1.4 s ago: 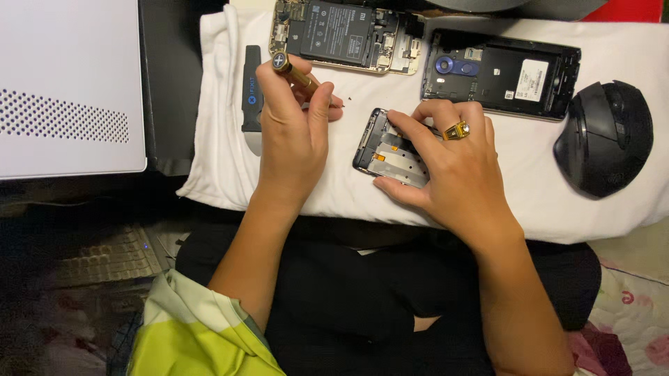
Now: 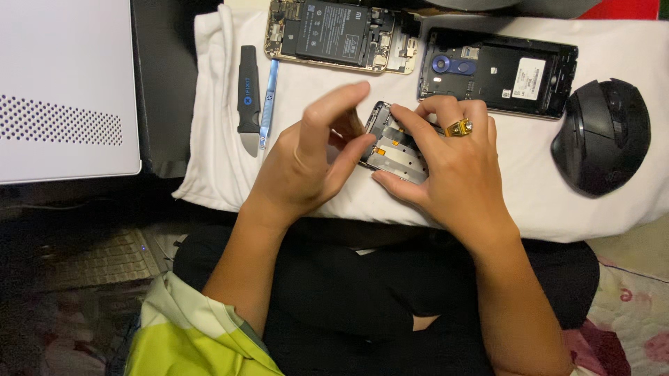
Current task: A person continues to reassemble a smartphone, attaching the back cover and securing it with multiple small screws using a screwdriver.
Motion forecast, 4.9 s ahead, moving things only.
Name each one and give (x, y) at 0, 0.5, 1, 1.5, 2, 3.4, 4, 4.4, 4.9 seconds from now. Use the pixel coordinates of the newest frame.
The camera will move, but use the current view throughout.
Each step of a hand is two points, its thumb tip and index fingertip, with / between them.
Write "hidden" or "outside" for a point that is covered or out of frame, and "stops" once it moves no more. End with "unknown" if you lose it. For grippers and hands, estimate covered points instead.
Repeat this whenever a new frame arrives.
gold precision screwdriver: (345, 125) (353, 130) (363, 135) (362, 135) (360, 136) hidden (347, 116) (301, 91) (290, 85)
left hand: (368, 140)/(356, 91) (375, 143)/(383, 122) (368, 136)/(376, 112) (372, 136)/(374, 114) (369, 134)/(371, 113) (368, 136)/(373, 113) (363, 132)/(338, 85) (326, 97)/(308, 85) (315, 89)/(298, 79)

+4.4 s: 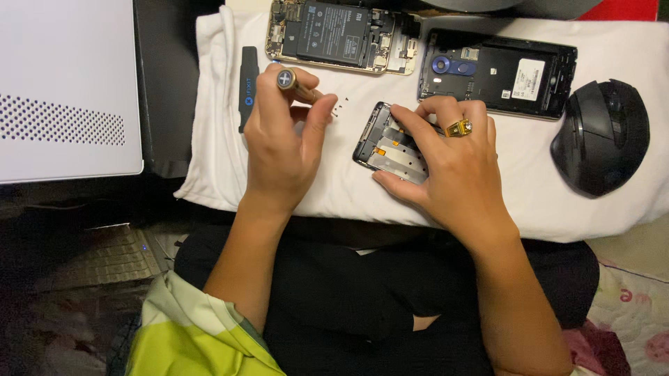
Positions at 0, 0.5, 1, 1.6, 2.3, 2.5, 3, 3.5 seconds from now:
gold precision screwdriver: (302, 92) (291, 86) (351, 108) (361, 121) (294, 89) (286, 85) (278, 94) (288, 107)
black phone chassis with silver inner plate: (412, 155) (411, 154) (416, 156) (416, 156) (423, 164) (435, 174) (444, 140) (434, 173)
small black phone speaker module: (370, 134) (370, 134) (370, 134) (370, 130) (305, 99) (301, 95) (302, 88) (304, 81)
left hand: (327, 97)/(309, 86) (316, 89)/(299, 80) (361, 125)/(344, 119) (366, 140)/(347, 139) (309, 112)/(282, 109) (304, 100)/(279, 107) (288, 87)/(272, 124) (301, 108)/(317, 132)
right hand: (377, 173)/(396, 108) (377, 174)/(395, 108) (386, 175)/(399, 110) (381, 172)/(407, 133) (416, 148)/(419, 113) (438, 146)/(436, 113) (470, 154)/(526, 47) (454, 215)/(469, 130)

